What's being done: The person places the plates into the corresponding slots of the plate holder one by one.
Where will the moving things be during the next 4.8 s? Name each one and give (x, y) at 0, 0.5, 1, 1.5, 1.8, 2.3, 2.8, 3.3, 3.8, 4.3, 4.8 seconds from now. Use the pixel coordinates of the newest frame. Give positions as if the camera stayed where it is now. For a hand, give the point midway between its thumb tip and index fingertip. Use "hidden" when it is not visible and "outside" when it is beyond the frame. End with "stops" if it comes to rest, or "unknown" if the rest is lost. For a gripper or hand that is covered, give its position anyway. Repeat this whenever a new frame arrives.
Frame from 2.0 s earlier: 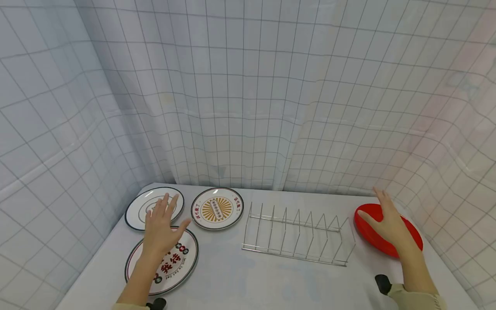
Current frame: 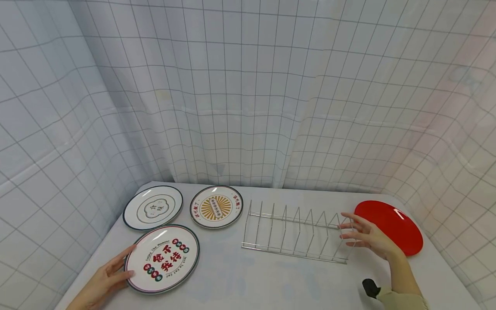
white plate with red characters and colored circles: (162, 259) (162, 256) (164, 253) (182, 223) (210, 203) (264, 195) (301, 199) (320, 208) (330, 214) (334, 218) (334, 224)
left hand: (131, 255) (125, 253) (126, 247) (147, 215) (176, 195) (234, 182) (274, 184) (299, 189) (317, 193) (332, 205) (334, 214)

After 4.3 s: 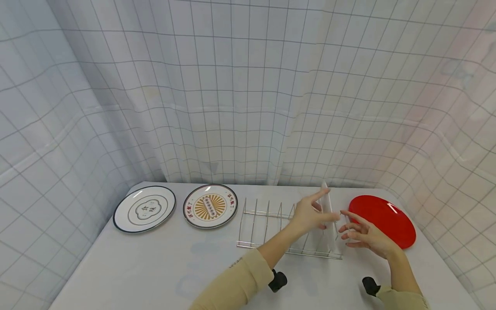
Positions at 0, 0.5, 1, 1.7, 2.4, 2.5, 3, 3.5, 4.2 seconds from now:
left hand: (327, 202) (329, 212) (326, 211) (203, 192) (114, 222) (109, 224) (118, 220) stops

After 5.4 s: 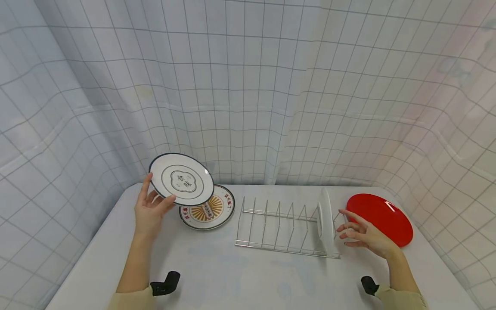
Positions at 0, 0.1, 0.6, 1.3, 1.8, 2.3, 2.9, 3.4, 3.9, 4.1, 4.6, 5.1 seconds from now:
white plate with black line drawing: (181, 179) (195, 178) (262, 186) (302, 203) (311, 212) (311, 220) stops
left hand: (156, 185) (169, 183) (237, 184) (286, 196) (307, 206) (311, 217) (272, 199) (193, 196) (172, 207) (174, 210) (179, 215) (179, 213)

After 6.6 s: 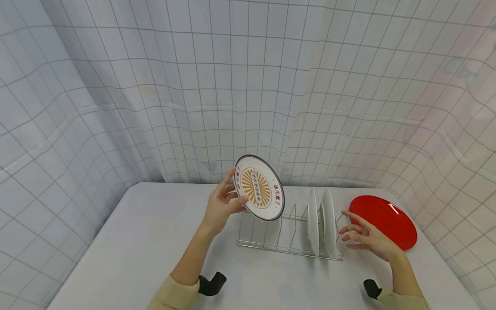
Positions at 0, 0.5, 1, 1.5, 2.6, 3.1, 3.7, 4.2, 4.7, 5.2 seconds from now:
white plate with orange sunburst: (260, 188) (284, 202) (298, 209) (299, 216) stops
red plate: (383, 222) (383, 222) (383, 222) (383, 222) (383, 222) (383, 222) (383, 222) (383, 222) (383, 222) (382, 235)
left hand: (233, 184) (265, 193) (287, 202) (298, 213) (308, 204) (349, 206) (375, 229) (371, 243) (362, 247) (356, 248)

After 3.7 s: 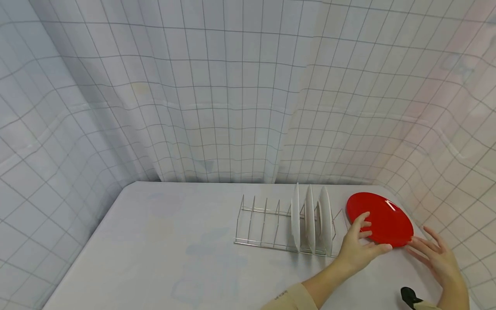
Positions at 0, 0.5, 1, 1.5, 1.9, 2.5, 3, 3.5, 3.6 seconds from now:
red plate: (380, 220) (380, 220) (380, 220) (379, 233) (380, 239) (390, 231) (388, 210) (370, 189) (364, 186)
left hand: (372, 227) (368, 241) (359, 244) (353, 246) (352, 248) (358, 239) (352, 215) (336, 194) (330, 189)
right hand: (411, 230) (409, 238) (398, 235) (398, 245) (401, 250) (413, 245) (413, 224) (393, 205) (388, 201)

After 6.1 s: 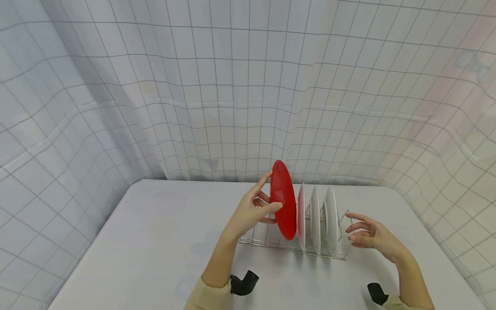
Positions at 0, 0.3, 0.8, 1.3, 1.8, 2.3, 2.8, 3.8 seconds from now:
red plate: (283, 200) (285, 201) (288, 205) (288, 212) stops
wire plate rack: (293, 242) (293, 242) (293, 242) (293, 242) (293, 242) (293, 242) (295, 232) (282, 241)
left hand: (268, 188) (274, 190) (282, 196) (284, 205) (280, 207) (247, 216) (245, 224) (234, 189)
right hand: (342, 226) (341, 226) (342, 226) (342, 226) (343, 226) (345, 212) (336, 212) (318, 234)

